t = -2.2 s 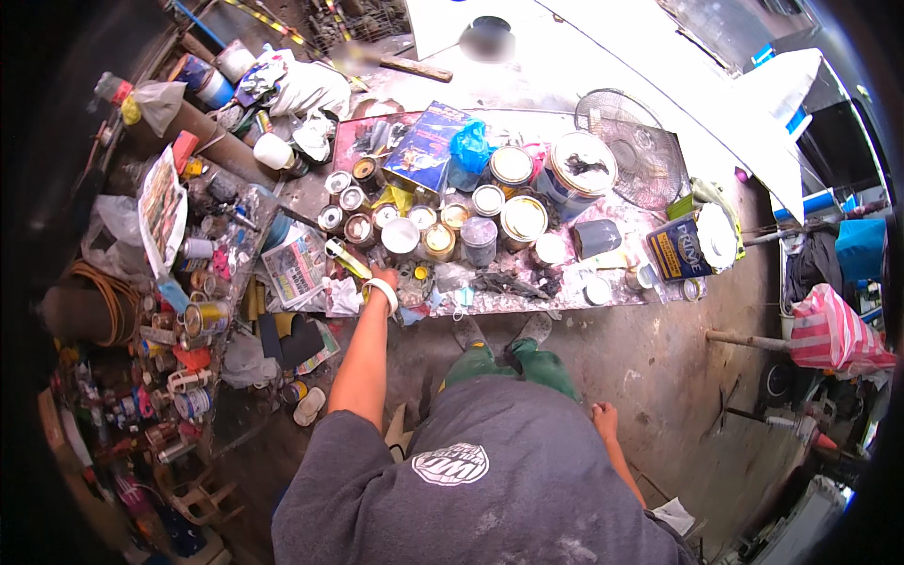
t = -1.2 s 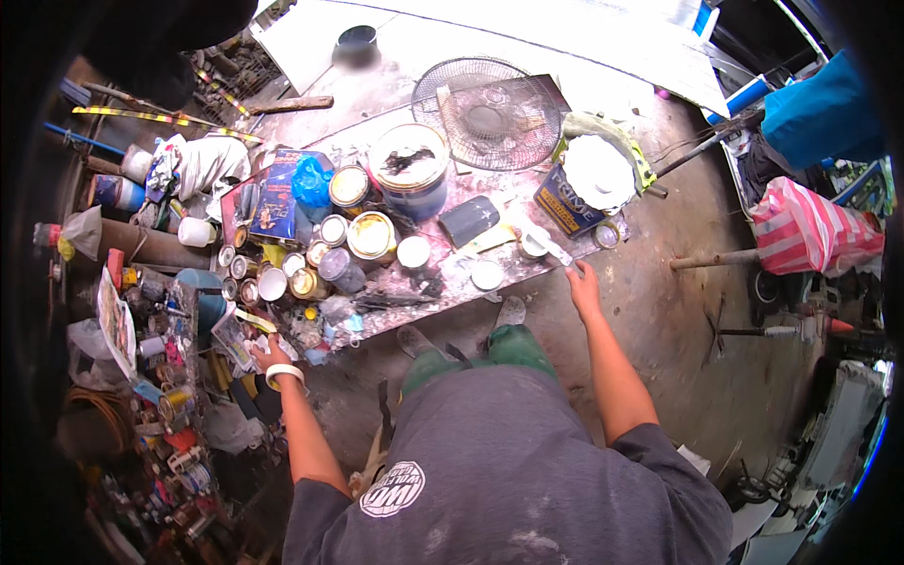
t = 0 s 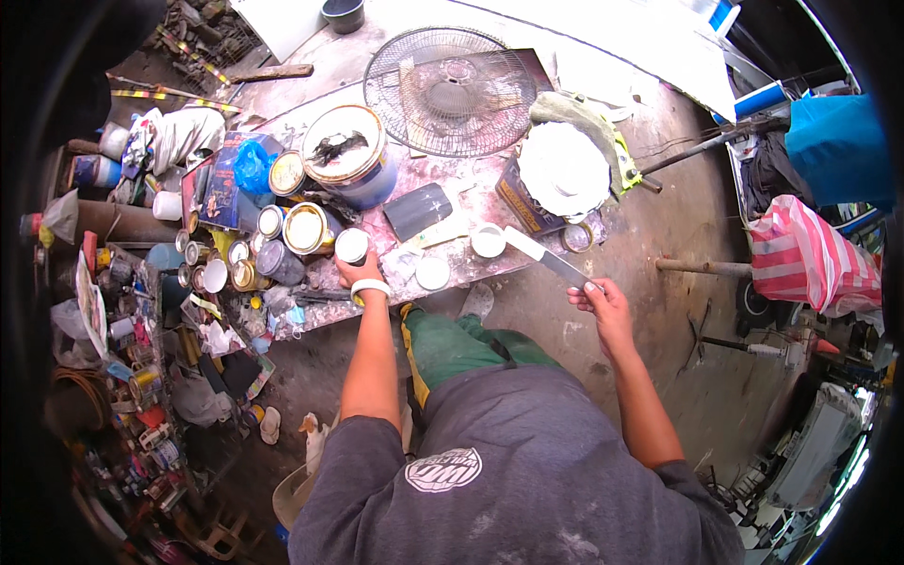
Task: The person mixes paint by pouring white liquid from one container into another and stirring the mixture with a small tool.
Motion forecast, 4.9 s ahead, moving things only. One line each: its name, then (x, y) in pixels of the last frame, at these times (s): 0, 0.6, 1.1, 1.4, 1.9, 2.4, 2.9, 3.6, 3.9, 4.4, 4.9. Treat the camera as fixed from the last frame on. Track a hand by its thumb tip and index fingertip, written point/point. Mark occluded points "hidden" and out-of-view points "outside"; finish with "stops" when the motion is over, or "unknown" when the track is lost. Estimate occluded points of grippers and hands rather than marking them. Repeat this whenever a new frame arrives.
flat metal paint spatula: (548, 260) (533, 261) (542, 254) (543, 250) (544, 251) (540, 248) (530, 236) (538, 236) (539, 242) (548, 252) (552, 274)
small paint can with white top: (352, 249) (382, 272) (441, 260) (461, 249) (470, 242) (417, 266) (386, 291) (403, 286) (389, 284) (370, 246) (374, 246)
left hand: (372, 252)/(337, 251) (400, 275)/(358, 267) (446, 271)/(410, 243) (454, 259)/(430, 226) (461, 254)/(438, 219) (438, 272)/(395, 246) (423, 283)/(373, 270) (435, 282)/(387, 264) (418, 282)/(375, 264) (397, 252)/(369, 231) (402, 259)/(381, 231)
right hand: (589, 283)/(582, 285) (568, 267)/(562, 270) (582, 255)/(572, 253) (580, 253)/(571, 249) (578, 255)/(567, 250) (576, 252)/(567, 246) (570, 233)/(562, 229) (585, 241)/(578, 238) (581, 249)/(575, 247) (586, 275)/(581, 268) (579, 309)/(574, 300)

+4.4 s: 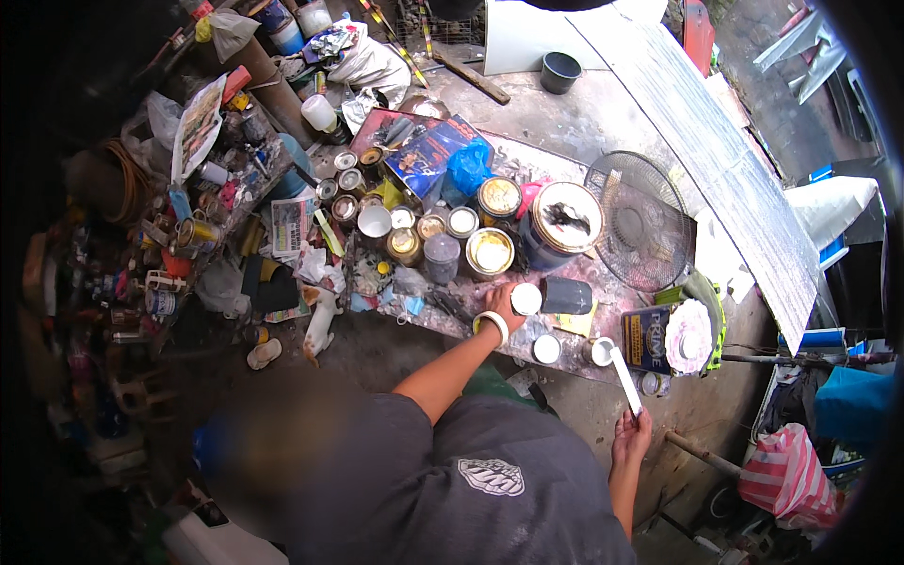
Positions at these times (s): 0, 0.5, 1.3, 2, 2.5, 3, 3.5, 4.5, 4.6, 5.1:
flat metal paint spatula: (626, 381) (617, 390) (619, 381) (618, 365) (614, 358) stops
left hand: (524, 313)/(516, 282) (521, 319)/(519, 288) (503, 314)/(496, 274) (455, 364)/(455, 358) (447, 353)/(444, 363) (431, 363)/(423, 365) (436, 358)/(426, 370) (418, 402)/(429, 397) (404, 394)/(416, 398) (369, 419)/(385, 418)
right hand: (644, 413)/(643, 406) (629, 434)/(628, 426) (619, 419)/(619, 413) (617, 393)/(617, 387) (609, 387)/(610, 380) (598, 379)/(600, 373) (535, 442)/(536, 443) (443, 463)/(437, 459) (440, 466)/(432, 464) (435, 481)/(433, 484)

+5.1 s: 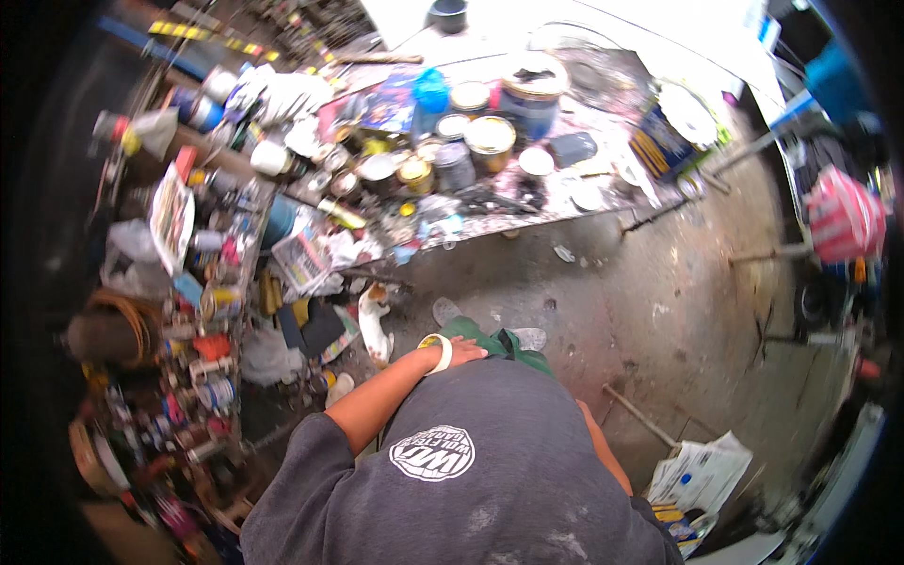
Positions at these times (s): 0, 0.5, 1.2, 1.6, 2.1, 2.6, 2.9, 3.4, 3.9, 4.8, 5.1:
black mesh straining cloth: hidden hidden hidden hidden (174, 387) (209, 308) (225, 295) (228, 299) (241, 294) (261, 277) (265, 284)
left hand: (472, 361)/(485, 353) (429, 367)/(446, 349) (284, 371)/(286, 372) (208, 372)/(212, 370) (177, 393)/(171, 396) (204, 320)/(200, 307) (217, 301)/(215, 285) (209, 297)/(200, 290) (242, 305)/(237, 306) (248, 299)/(251, 299) (249, 307)/(249, 303)
right hand: (563, 400)/(563, 404) (526, 317)/(533, 317) (428, 307)/(441, 301) (451, 309)/(459, 305) (320, 325)/(324, 316) (206, 311)/(209, 297) (241, 269)/(249, 267) (250, 283)/(261, 287) (242, 291)/(254, 285) (274, 268)/(277, 256) (280, 257)/(284, 245)

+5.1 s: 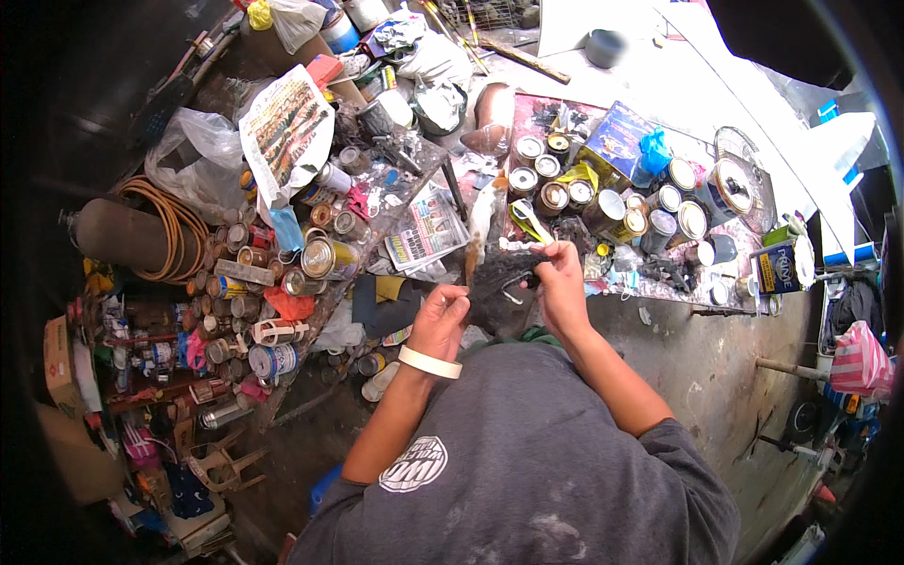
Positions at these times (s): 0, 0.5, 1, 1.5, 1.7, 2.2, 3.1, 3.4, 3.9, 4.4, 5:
black mesh straining cloth: (501, 282) (528, 274) (499, 310) (498, 305) (522, 299) (422, 343) (283, 396) (266, 382) (337, 291) (582, 273) (655, 283)
small scrap of black mesh: hidden hidden hidden hidden hidden hidden (211, 327) (193, 327) (203, 309) hidden hidden
left hand: (463, 301)/(463, 296) (483, 308)/(482, 307) (445, 275)/(445, 274) (450, 301)/(458, 293) (488, 332)/(489, 332) (488, 328)/(486, 333) (268, 387)/(270, 374) (236, 388)/(239, 368) (307, 273)/(307, 264) (521, 286)/(534, 278) (653, 292)/(651, 290)
right hand: (535, 261)/(546, 250) (570, 246)/(571, 233) (540, 315)/(534, 305) (551, 279)/(552, 272) (543, 261)/(546, 261) (491, 343)/(470, 303) (244, 326)/(235, 321) (224, 338)/(225, 328) (355, 284)/(357, 281) (603, 267)/(604, 264) (678, 305)/(673, 281)

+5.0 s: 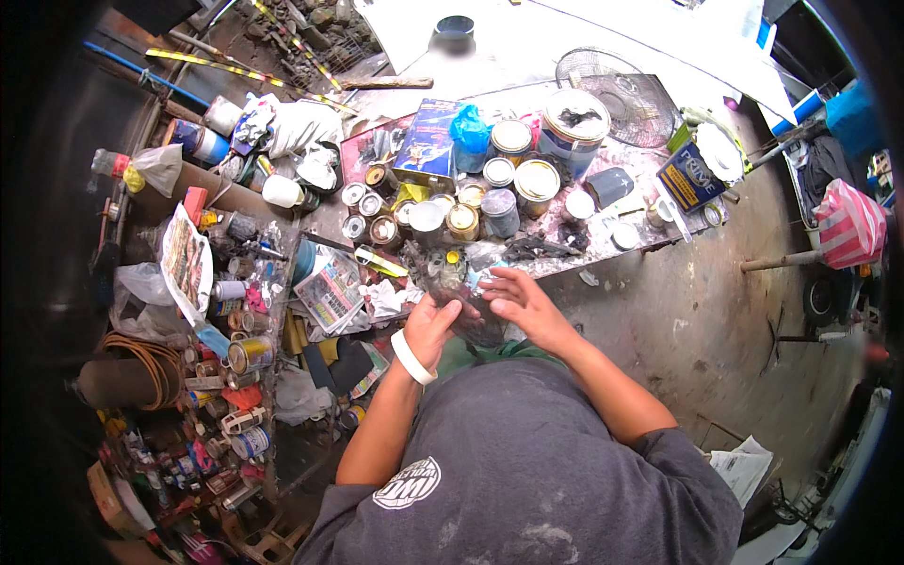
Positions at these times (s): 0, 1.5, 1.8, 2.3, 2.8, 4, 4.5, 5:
black mesh straining cloth: (459, 290) (451, 247) (437, 244) (444, 245) (442, 253) (431, 252) (454, 256) (427, 260)
left hand: (455, 302)/(459, 298) (434, 283)/(446, 258) (407, 260)/(412, 230) (435, 239)/(425, 230) (423, 272)/(428, 262) (412, 251)/(413, 227) (426, 255)/(425, 250) (405, 248)/(407, 242)
right hand: (496, 302)/(493, 273) (465, 250)/(461, 226) (461, 251)/(458, 218) (460, 252)/(460, 214) (463, 266)/(469, 229) (453, 258)/(461, 256) (482, 241)/(486, 240) (454, 254)/(447, 244)

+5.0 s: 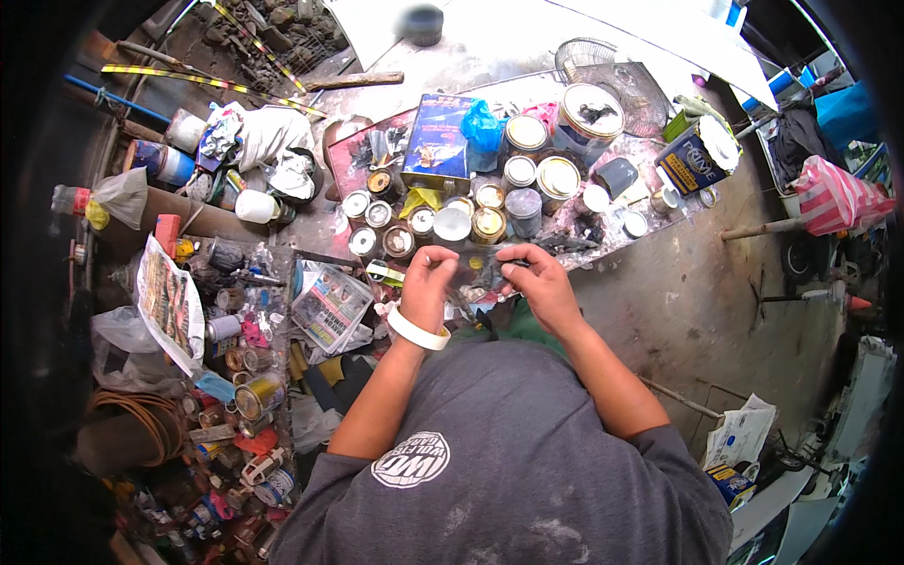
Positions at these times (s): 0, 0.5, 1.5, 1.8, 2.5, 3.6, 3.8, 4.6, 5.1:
black mesh straining cloth: (477, 275) (457, 263) (446, 240) (446, 239) (450, 237) (445, 244) (451, 247) (487, 275) (484, 265)
white plastic cup: (452, 225) (452, 225) (452, 225) (452, 225) (453, 224) (444, 236) (450, 238) (486, 272) (484, 263)
left hand: (449, 264)/(451, 257) (438, 262)/(440, 236) (429, 227)/(445, 212) (432, 225)/(441, 210) (467, 253)/(438, 211) (460, 260)/(430, 220) (469, 265)/(437, 219) (509, 303)/(472, 235) (509, 301)/(467, 233)
right hand: (509, 267)/(498, 256) (486, 260)/(481, 249) (461, 248)/(469, 237) (461, 253)/(469, 240) (465, 265)/(466, 248) (439, 272)/(444, 242) (451, 268)/(452, 243) (486, 233)/(491, 229) (485, 299)/(485, 261)

